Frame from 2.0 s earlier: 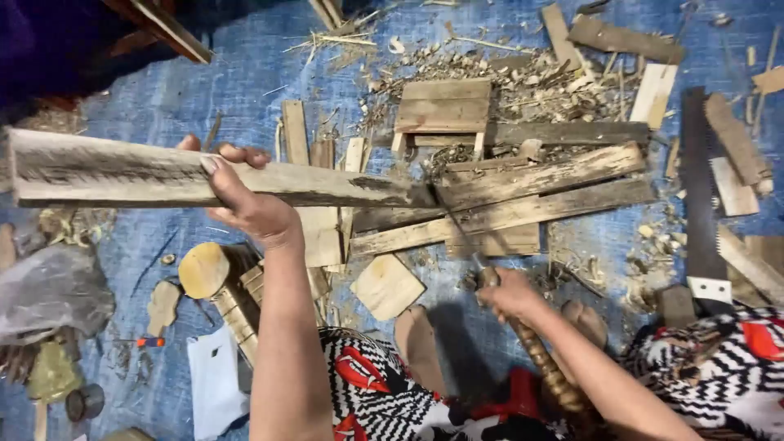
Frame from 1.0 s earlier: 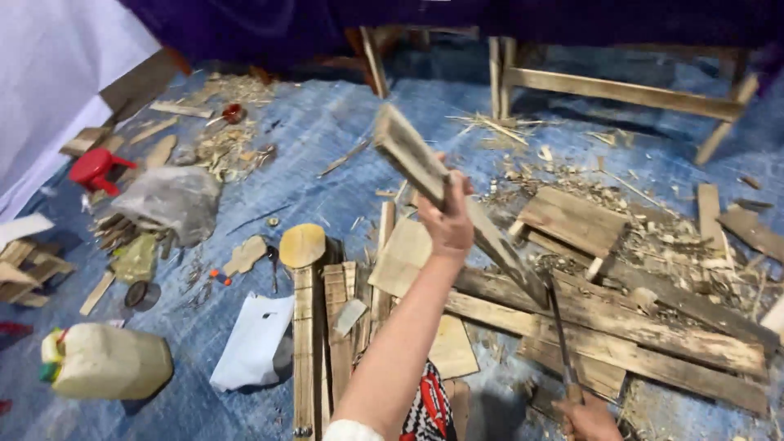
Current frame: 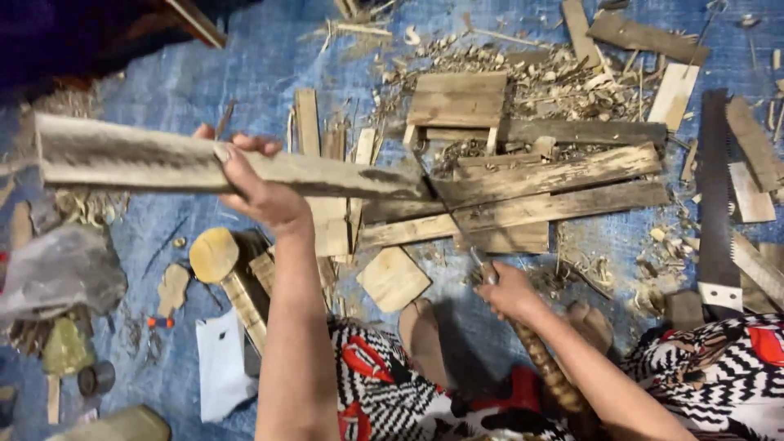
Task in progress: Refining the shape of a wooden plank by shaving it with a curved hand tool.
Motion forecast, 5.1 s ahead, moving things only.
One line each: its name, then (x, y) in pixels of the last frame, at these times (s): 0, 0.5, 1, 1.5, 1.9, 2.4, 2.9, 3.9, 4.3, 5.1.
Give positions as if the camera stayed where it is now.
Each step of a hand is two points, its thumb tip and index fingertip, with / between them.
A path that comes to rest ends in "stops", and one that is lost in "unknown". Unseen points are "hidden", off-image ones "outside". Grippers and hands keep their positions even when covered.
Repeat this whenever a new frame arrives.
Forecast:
long weathered plank with one pale shaved face: (233, 168) (231, 163) (246, 166) (252, 175) (275, 175) (267, 184) (254, 184) (261, 189) (264, 183) (245, 182)
curved billhook knife with long wooden handle: (489, 273) (489, 271) (508, 267) (499, 270) (491, 312) (466, 291) (458, 296) (448, 301) (453, 298) (461, 285)
left hand: (220, 147)/(200, 126) (214, 140)/(194, 122) (218, 142)/(198, 123) (230, 152)/(215, 132) (260, 159)/(240, 136) (251, 165)/(232, 147) (257, 161)/(232, 147) (250, 169)/(223, 154) (249, 162)/(230, 146) (229, 157)/(216, 138)
right hand: (483, 289)/(484, 284) (484, 290)/(487, 283) (498, 282)/(504, 281) (491, 286)/(498, 287) (485, 339)/(476, 324) (452, 316)/(457, 308) (451, 323)/(457, 321) (440, 334)/(444, 322) (442, 325)/(446, 318) (449, 306)/(456, 305)

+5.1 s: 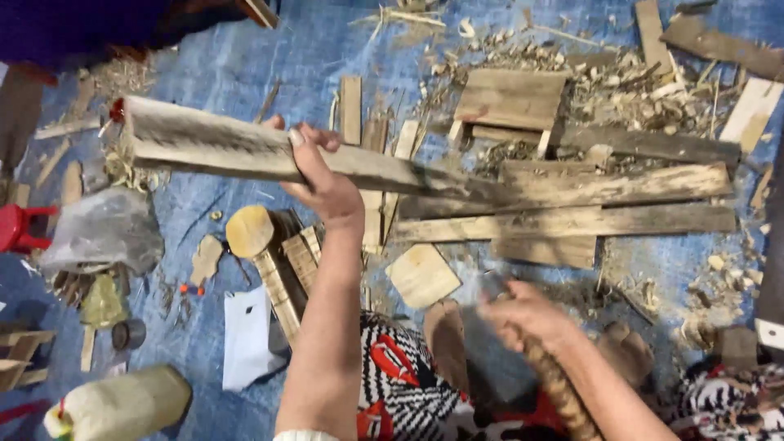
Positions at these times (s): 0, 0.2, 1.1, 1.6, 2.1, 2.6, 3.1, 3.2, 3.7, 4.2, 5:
long weathered plank with one pale shaved face: (300, 159) (312, 156) (305, 153) (308, 149) (314, 148) (302, 136) (307, 139) (322, 148) (315, 139) (333, 151) (303, 188)
curved billhook knife with long wooden handle: (495, 288) (520, 287) (493, 298) (500, 289) (529, 287) (498, 289) (501, 279) (542, 285) (532, 271) (557, 264) (507, 287)
left hand: (289, 133)/(276, 112) (305, 132)/(291, 113) (302, 131)/(285, 108) (296, 127)/(281, 108) (304, 126)/(288, 107) (295, 113)/(278, 89) (284, 111)/(315, 103) (302, 122)/(294, 100) (306, 118)/(295, 92) (292, 133)/(309, 107) (192, 173)/(219, 144)
right hand: (481, 307)/(487, 307) (504, 296)/(517, 303) (478, 325)/(487, 317) (491, 311)/(498, 308) (511, 291)/(523, 297) (482, 314)/(492, 309) (487, 302)/(491, 296) (529, 289)/(545, 282) (519, 279)/(531, 292) (545, 282)/(545, 278) (493, 310)/(495, 302)

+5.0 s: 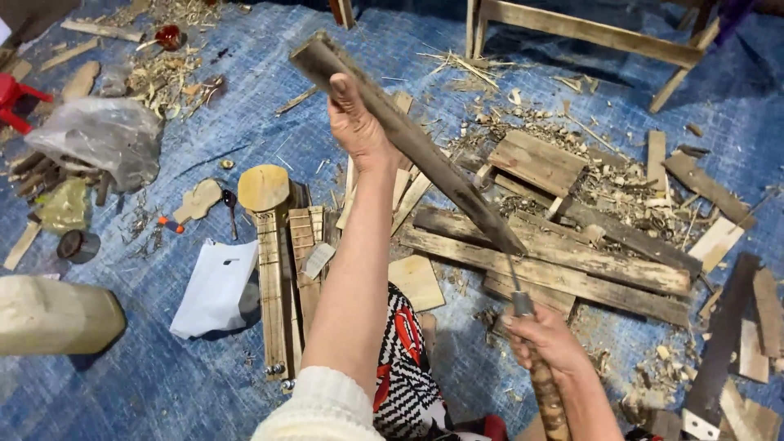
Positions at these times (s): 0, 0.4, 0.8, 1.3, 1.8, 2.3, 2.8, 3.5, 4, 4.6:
long weathered plank with one pale shaved face: (410, 145) (419, 143) (424, 137) (420, 135) (427, 130) (418, 130) (420, 129) (416, 125) (418, 124) (413, 119)
curved billhook knife with long wooden handle: (523, 305) (495, 294) (497, 294) (511, 297) (518, 298) (535, 312) (522, 302) (540, 310) (539, 313) (516, 307)
left hand: (343, 87)/(354, 81) (385, 88)/(351, 83) (391, 82)/(351, 78) (391, 73)/(342, 76) (396, 66)/(370, 72) (387, 69)/(349, 74) (388, 69)/(358, 70) (386, 69)/(355, 69) (395, 67)/(359, 68) (380, 63)/(348, 58)
right hand: (506, 321)/(506, 316) (475, 317)/(480, 313) (475, 313)/(483, 312) (493, 316)/(497, 315) (496, 317)/(502, 316) (516, 322)/(521, 325) (501, 319)/(504, 316) (519, 316)/(521, 316) (520, 325)/(524, 325) (494, 326)/(501, 329)

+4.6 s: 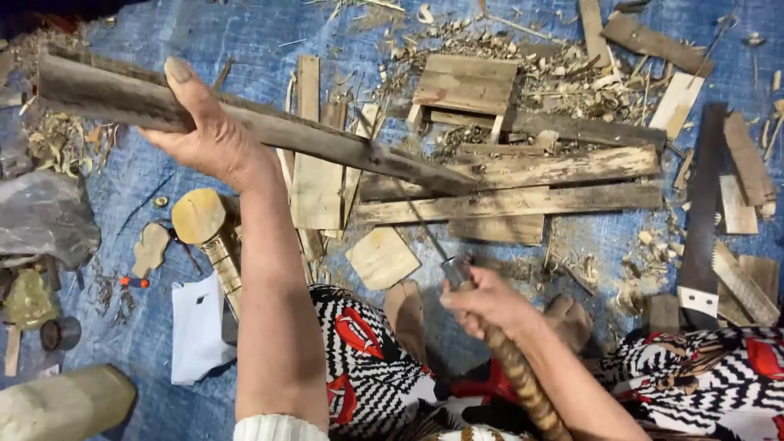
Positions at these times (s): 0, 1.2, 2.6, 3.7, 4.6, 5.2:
long weathered plank with one pale shaved face: (260, 125) (261, 126) (218, 161) (314, 151) (307, 155) (274, 145)
curved billhook knife with long wooden handle: (458, 274) (457, 281) (542, 283) (528, 324) stops
left hand: (173, 81)/(143, 83) (177, 83)/(153, 86) (135, 125)/(178, 143) (175, 130)/(226, 89) (223, 120)/(261, 117) (184, 129)/(219, 95)
right hand: (443, 301)/(451, 299) (442, 306)/(452, 300) (527, 290)/(542, 287) (588, 217)/(565, 216) (572, 261)/(571, 238) (564, 256)/(570, 222)

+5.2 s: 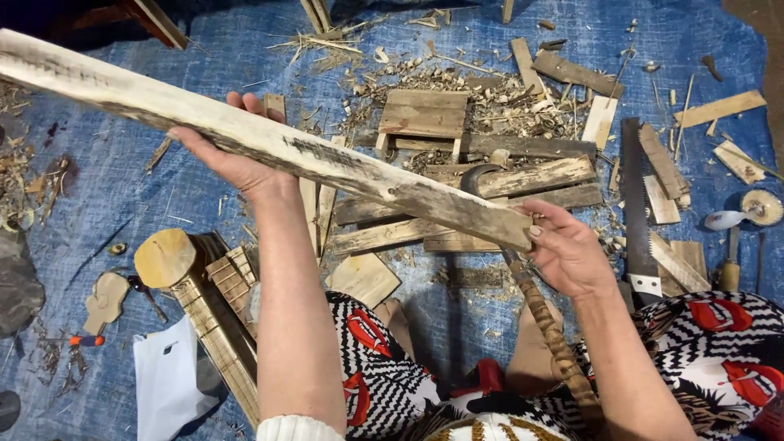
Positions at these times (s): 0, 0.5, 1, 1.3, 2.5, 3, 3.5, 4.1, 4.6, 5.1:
long weathered plank with one pale shaved face: (270, 143) (270, 143) (260, 143) (248, 142) (344, 103) (427, 99) (343, 111) (228, 131) (199, 159) (226, 157)
curved billhook knife with long wooden handle: (522, 276) (522, 276) (522, 276) (522, 276) (522, 276) (522, 276) (534, 268) (541, 272) (755, 300) (686, 376)
left hand: (179, 127)/(206, 101) (169, 130)/(194, 99) (153, 136)/(174, 102) (163, 143)/(184, 96) (314, 78)/(330, 60) (437, 132)/(428, 126) (345, 112)/(335, 109) (201, 118)/(199, 119) (133, 146)/(145, 137) (165, 143)/(180, 128)
right hand: (532, 229)/(532, 201) (552, 204)/(556, 200) (518, 221)/(519, 196) (520, 235)/(518, 205) (445, 271)/(440, 236) (445, 266)/(451, 259) (512, 274)/(524, 250) (533, 298)/(517, 277) (721, 319)/(739, 299) (666, 383)/(680, 383)

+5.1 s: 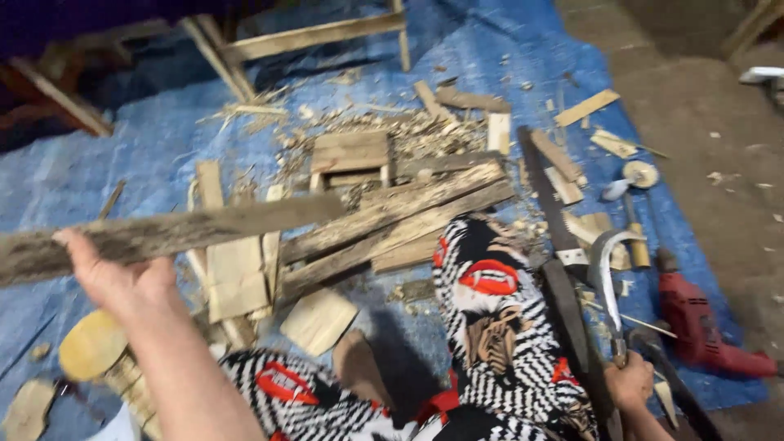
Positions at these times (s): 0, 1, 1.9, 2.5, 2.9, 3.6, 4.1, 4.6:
long weathered plank with one pale shaved face: (135, 239) (72, 252) (122, 155) (175, 163) (179, 144) (214, 157) (240, 155) (167, 153)
mottled plank with one dark end: (394, 208) (394, 208) (374, 203) (375, 218) (385, 224) (385, 224) (385, 224) (378, 222)
narrow pale plank with one gray end: (399, 236) (399, 236) (399, 236) (399, 236) (385, 250) (393, 244) stops
left hand: (64, 235)/(82, 221) (62, 241)/(85, 232) (171, 146)/(173, 162) (191, 163)/(194, 168) (213, 153)/(211, 151) (215, 150)/(224, 146) (232, 141)/(237, 135) (180, 151)/(178, 142)
right hand: (611, 363)/(622, 359) (623, 264)/(638, 269) (411, 251)/(372, 213) (391, 266)/(368, 223) (362, 281)/(351, 261) (491, 177)/(486, 147) (458, 197)/(457, 184) (387, 210)/(402, 196)

